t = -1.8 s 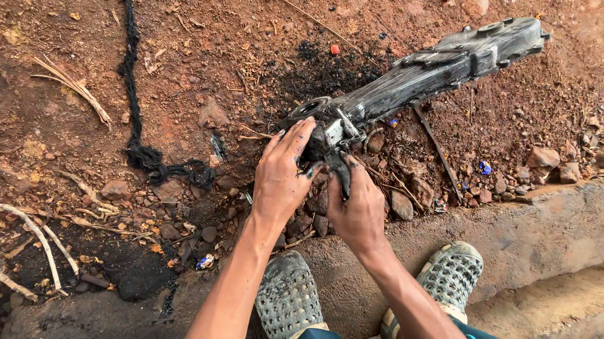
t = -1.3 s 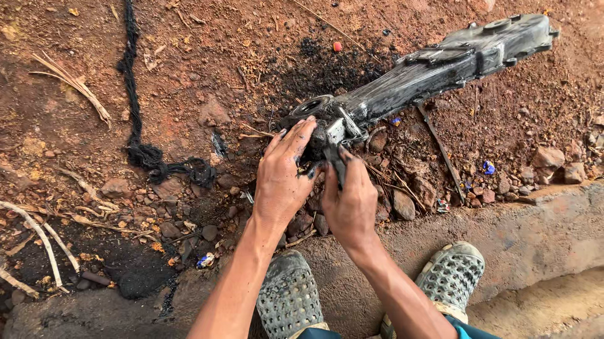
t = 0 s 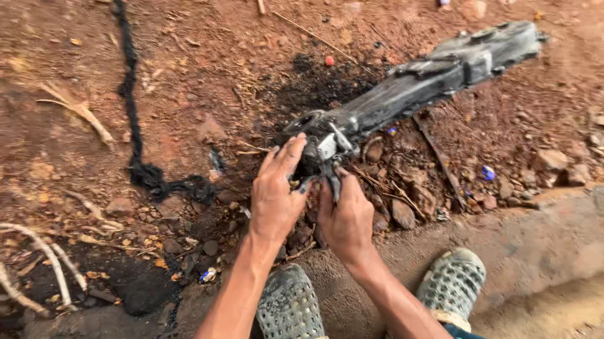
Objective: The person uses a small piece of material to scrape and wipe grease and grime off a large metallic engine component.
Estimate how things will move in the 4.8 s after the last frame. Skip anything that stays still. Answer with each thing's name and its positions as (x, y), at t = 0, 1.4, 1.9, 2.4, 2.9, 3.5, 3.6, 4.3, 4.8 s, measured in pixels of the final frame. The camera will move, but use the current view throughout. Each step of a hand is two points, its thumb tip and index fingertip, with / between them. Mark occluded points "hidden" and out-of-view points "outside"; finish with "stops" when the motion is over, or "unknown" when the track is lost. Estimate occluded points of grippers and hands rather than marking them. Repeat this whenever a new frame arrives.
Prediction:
large greasy metal engine cover: (406, 92) (405, 93) (404, 93) (397, 90) (395, 86) (412, 89) (416, 87) (406, 86) (411, 87)
small flat dark scraper: (332, 181) (330, 172) (340, 194) (334, 186) (334, 169) (340, 189) (334, 182) (343, 174) (341, 173)
left hand: (310, 178)/(303, 133) (307, 181)/(298, 138) (309, 185)/(299, 137) (316, 184)/(302, 134) (315, 185)/(302, 134) (312, 181)/(288, 130) (310, 184)/(289, 132) (316, 179)/(298, 133) (313, 185)/(300, 137)
right hand: (324, 182)/(336, 172) (323, 169)/(321, 162) (335, 196)/(339, 185) (339, 196)/(342, 185) (340, 188)/(339, 178) (335, 187)/(338, 174) (325, 182)/(332, 170) (344, 182)/(351, 170) (340, 184)/(356, 175)

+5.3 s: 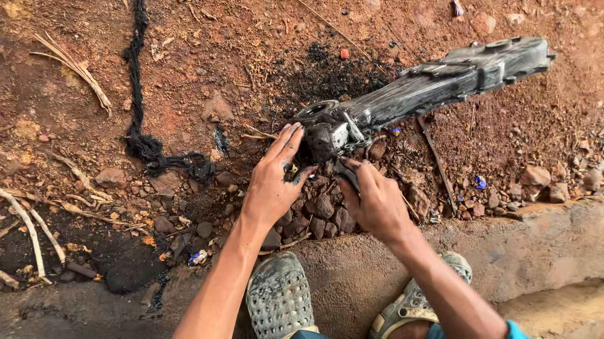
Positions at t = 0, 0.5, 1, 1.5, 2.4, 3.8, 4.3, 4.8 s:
small flat dark scraper: (346, 173) (343, 160) (341, 167) (353, 168) (328, 181) (326, 175) (322, 168) (351, 174)
right hand: (345, 181)/(352, 171) (346, 169)/(363, 163) (340, 176)/(357, 162) (350, 170)/(346, 167) (331, 166)/(318, 176) (335, 170)/(334, 182) (326, 158)/(331, 173) (344, 173)/(350, 179)

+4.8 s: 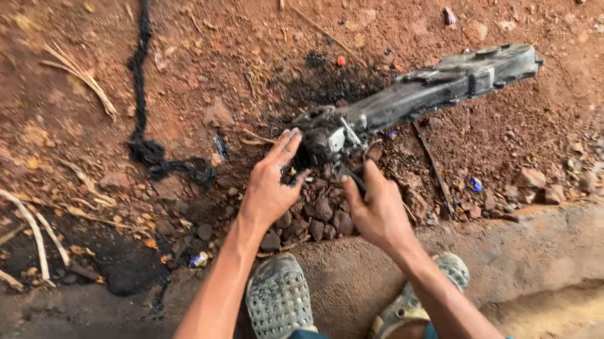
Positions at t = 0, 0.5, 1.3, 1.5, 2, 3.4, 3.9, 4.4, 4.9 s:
small flat dark scraper: (353, 179) (339, 166) (346, 173) (355, 170) (353, 164) (333, 161) (331, 158) (332, 167) (346, 172)
right hand: (347, 178)/(352, 183) (333, 168)/(341, 176) (338, 171)/(346, 180) (346, 166)/(354, 177) (352, 164)/(361, 171) (327, 160)/(337, 168) (328, 161)/(339, 166) (328, 165)/(340, 166) (338, 170)/(349, 177)

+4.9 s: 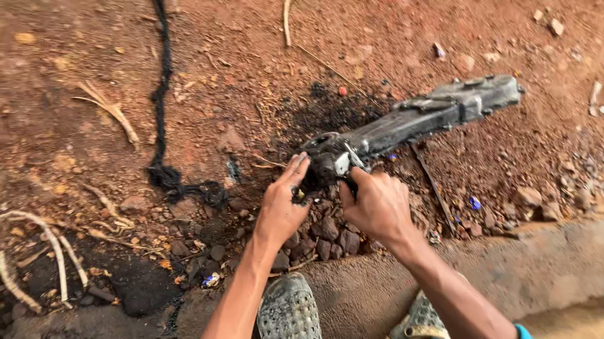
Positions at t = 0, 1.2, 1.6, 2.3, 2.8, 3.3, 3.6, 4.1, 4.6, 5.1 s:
large greasy metal engine cover: (404, 122) (421, 284) (406, 159) (571, 194) outside (475, 189) (460, 166) (425, 142) (416, 120) (414, 118)
small flat dark scraper: (350, 186) hidden hidden (543, 227) (573, 269) (477, 223) (451, 189) (434, 172) (411, 174) (407, 179)
left hand: (311, 198)/(308, 154) (299, 211)/(307, 211) (300, 171)/(315, 170) (552, 202)/(468, 145) outside/(576, 182) (424, 198)/(404, 193) (404, 194)/(390, 191) (353, 174)/(351, 178) (330, 180)/(340, 177) (325, 182)/(338, 178)
right hand: (343, 183)/(353, 190) (445, 286)/(443, 281) (464, 282)/(461, 280) (492, 230)/(493, 227) (551, 270)/(564, 261) (488, 223)/(475, 213) (447, 196)/(442, 187) (428, 180)/(422, 175) (404, 185)/(398, 181) (398, 191)/(396, 189)

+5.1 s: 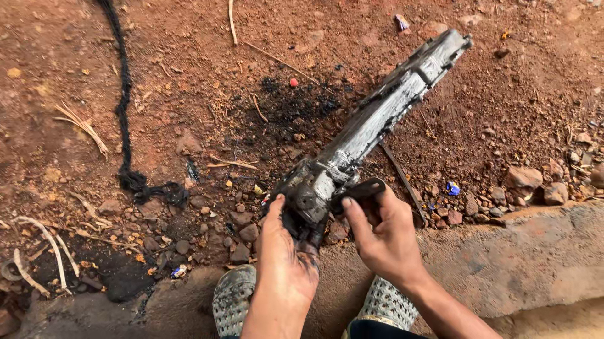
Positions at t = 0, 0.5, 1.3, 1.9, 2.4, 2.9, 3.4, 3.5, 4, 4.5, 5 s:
large greasy metal engine cover: (373, 124) (379, 121) (372, 132) (365, 144) (365, 129) (369, 124) (359, 126) (356, 129) (358, 124) (356, 122) (357, 130)
small flat dark scraper: (361, 191) (369, 197) (357, 197) (335, 218) (317, 208) (298, 214) (278, 200) (282, 198) (303, 189) (301, 205) (313, 193)
left hand: (278, 197)/(296, 192) (283, 199)/(304, 194) (281, 202)/(298, 195) (275, 211)/(292, 205) (264, 192)/(279, 193) (267, 179)/(278, 181) (270, 182)/(281, 185) (269, 183)/(283, 187) (277, 192)/(289, 194) stops
right hand: (348, 205)/(350, 203) (352, 206)/(353, 205) (342, 200)/(357, 181) (325, 215)/(324, 218) (319, 217)/(313, 207) (299, 220)/(300, 214) (286, 202)/(294, 213) (283, 209)/(288, 215) (289, 194)/(288, 181) (294, 208)/(294, 203) (306, 195)/(306, 192)

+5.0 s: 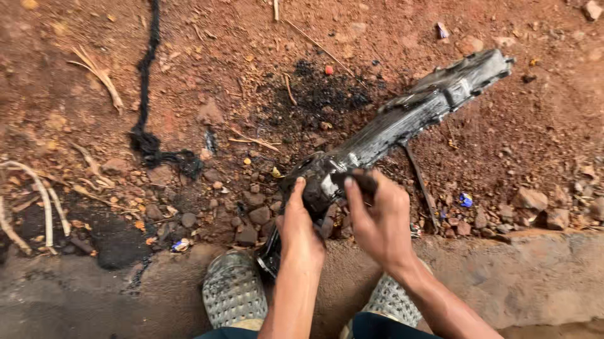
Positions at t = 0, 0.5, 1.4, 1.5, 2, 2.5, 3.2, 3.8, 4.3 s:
large greasy metal engine cover: (398, 124) (402, 127) (396, 127) (393, 119) (392, 125) (376, 126) (373, 125) (382, 109) (389, 100)
small flat dark scraper: (355, 180) (336, 179) (340, 188) (346, 183) (363, 162) (327, 144) (323, 145) (349, 155) (332, 150)
left hand: (300, 174)/(309, 179) (314, 179)/(304, 196) (307, 185)/(296, 209) (303, 186)/(296, 200) (308, 182)/(304, 185) (272, 142)/(268, 172) (269, 146)/(270, 173) (264, 146)/(281, 156) (272, 145)/(284, 166)
right hand: (347, 180)/(346, 178) (343, 180)/(346, 174) (349, 198)/(354, 190) (352, 204)/(354, 195) (363, 179)/(364, 170) (321, 150)/(323, 145) (319, 159)/(322, 157) (340, 159)/(344, 151) (323, 156)/(328, 156)

